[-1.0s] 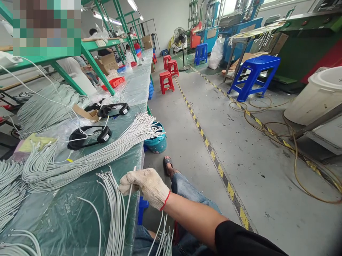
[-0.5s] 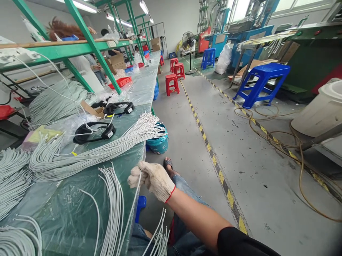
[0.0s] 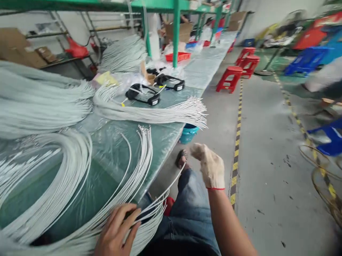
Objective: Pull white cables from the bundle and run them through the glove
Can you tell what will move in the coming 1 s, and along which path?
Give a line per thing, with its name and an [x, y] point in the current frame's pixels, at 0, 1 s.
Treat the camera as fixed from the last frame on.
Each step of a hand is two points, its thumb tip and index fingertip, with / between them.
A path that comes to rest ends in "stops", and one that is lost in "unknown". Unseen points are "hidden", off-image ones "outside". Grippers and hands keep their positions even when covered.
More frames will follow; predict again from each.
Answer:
right hand: [202, 146]/[195, 149] [136, 220]/[147, 232]

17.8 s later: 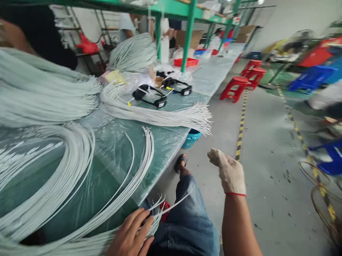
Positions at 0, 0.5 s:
left hand: [147, 236]/[154, 221] [137, 227]/[147, 216]
right hand: [216, 151]/[211, 153] [158, 182]/[156, 185]

